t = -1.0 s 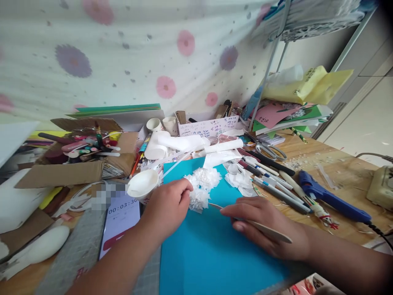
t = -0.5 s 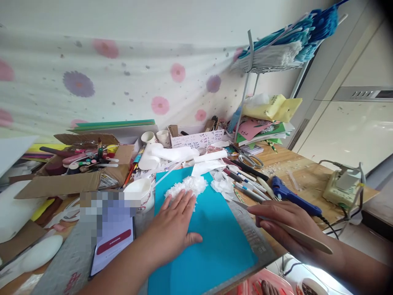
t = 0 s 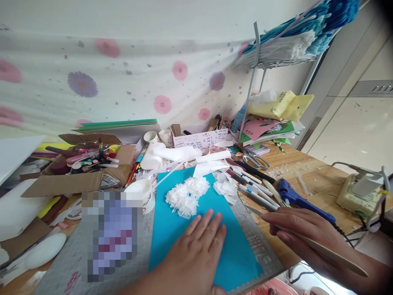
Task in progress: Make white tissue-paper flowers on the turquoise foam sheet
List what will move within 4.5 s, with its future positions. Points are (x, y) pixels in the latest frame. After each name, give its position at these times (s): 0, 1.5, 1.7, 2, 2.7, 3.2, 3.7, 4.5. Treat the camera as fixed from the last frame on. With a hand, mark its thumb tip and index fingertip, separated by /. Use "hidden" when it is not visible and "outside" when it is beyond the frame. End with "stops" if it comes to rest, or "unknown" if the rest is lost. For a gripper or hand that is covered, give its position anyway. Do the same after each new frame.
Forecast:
pointed wooden craft stick: (310, 244) (207, 175) (207, 177) (208, 176) (217, 179) (253, 286) outside outside
turquoise foam sheet: (200, 225) (200, 225) (200, 225) (200, 225) (200, 225) (201, 233) (195, 239) (206, 253)
right hand: (280, 231)/(262, 220) (199, 170)/(198, 183) (197, 174)/(198, 188) (197, 174)/(199, 188) (205, 178)/(207, 190) (246, 272)/(234, 255) (244, 288)/(244, 278) outside

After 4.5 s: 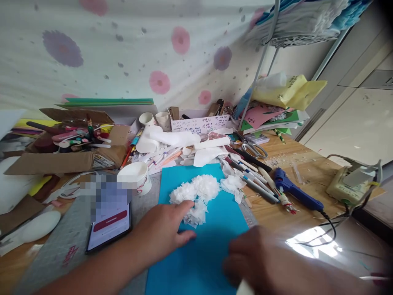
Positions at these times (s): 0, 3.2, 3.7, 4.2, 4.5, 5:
pointed wooden craft stick: (244, 288) (242, 166) (205, 200) (222, 167) (203, 182) (203, 188)
turquoise foam sheet: (200, 231) (198, 219) stops
white tissue square: hidden (232, 182) (217, 194) (197, 208) stops
right hand: (237, 283)/(241, 289) (238, 177)/(236, 178) (200, 195)/(198, 198) (218, 158)/(209, 173) (194, 176)/(199, 192) (182, 189)/(195, 201)

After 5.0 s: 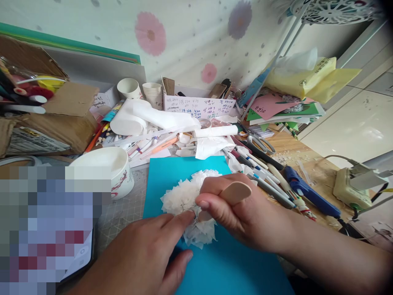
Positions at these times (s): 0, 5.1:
pointed wooden craft stick: (226, 199) (224, 231)
right hand: (192, 202)/(209, 218) (212, 215)/(211, 220)

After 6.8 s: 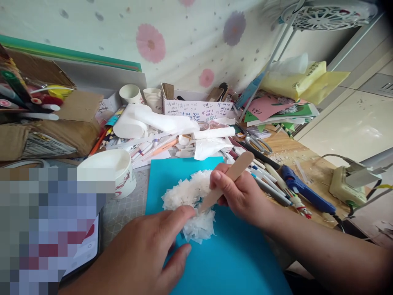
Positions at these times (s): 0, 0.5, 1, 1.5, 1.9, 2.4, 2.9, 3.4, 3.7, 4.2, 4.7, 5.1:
pointed wooden craft stick: (226, 182) (231, 186) (234, 185) (229, 186) (286, 157) (253, 183) (240, 235) (226, 240) (227, 245) (211, 205) (221, 189) (239, 177)
white tissue square: hidden hidden hidden hidden hidden (237, 181) (205, 202) (199, 215) (200, 218) (198, 220) (201, 214) (200, 216)
left hand: (183, 240)/(195, 218) (181, 243)/(199, 220) (181, 242)/(198, 225) (181, 246)/(201, 224) (179, 240)/(197, 214) unknown
right hand: (212, 170)/(214, 190) (212, 181)/(220, 200) (220, 175)/(222, 196) (210, 183)/(218, 199) (256, 157)/(252, 176) (250, 189)/(252, 189) (224, 209)/(221, 214) (211, 217)/(211, 224) (219, 221)/(211, 222) (205, 212)/(199, 209) (209, 196)/(209, 203) (234, 184)/(237, 188)

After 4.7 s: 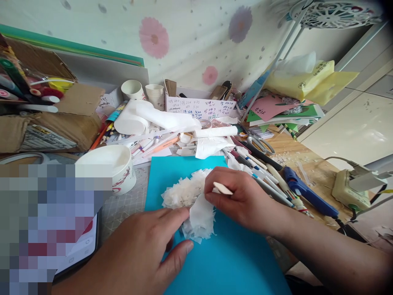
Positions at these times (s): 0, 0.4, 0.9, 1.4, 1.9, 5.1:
pointed wooden craft stick: (222, 188) (240, 177) (224, 243) (280, 176) (236, 194) (252, 205)
left hand: (186, 239)/(194, 218) (187, 239)/(194, 217) (187, 238)/(193, 219) (186, 236)/(195, 213) (187, 239)/(196, 212) (182, 259)/(204, 229)
right hand: (210, 195)/(210, 203) (236, 184)/(238, 187) (215, 215)/(214, 220) (266, 175)/(238, 191) (212, 194)/(215, 210) (223, 211)/(217, 220)

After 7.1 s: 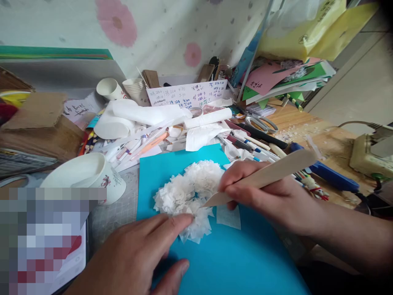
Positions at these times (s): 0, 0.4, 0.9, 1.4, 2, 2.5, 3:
pointed wooden craft stick: (261, 177) (267, 210) (255, 200) (266, 192) (261, 188) (255, 191) (286, 235)
left hand: (179, 254)/(196, 223) (181, 254)/(193, 215) (179, 258)/(198, 227) (177, 255)/(194, 226) (178, 252)/(193, 225) (178, 253)/(191, 218) (159, 235)/(158, 235)
right hand: (228, 193)/(226, 198) (226, 225)/(219, 233) (218, 209)/(211, 214) (226, 209)/(220, 215) (220, 202)/(215, 208) (219, 206)/(217, 216) (254, 229)/(233, 213)

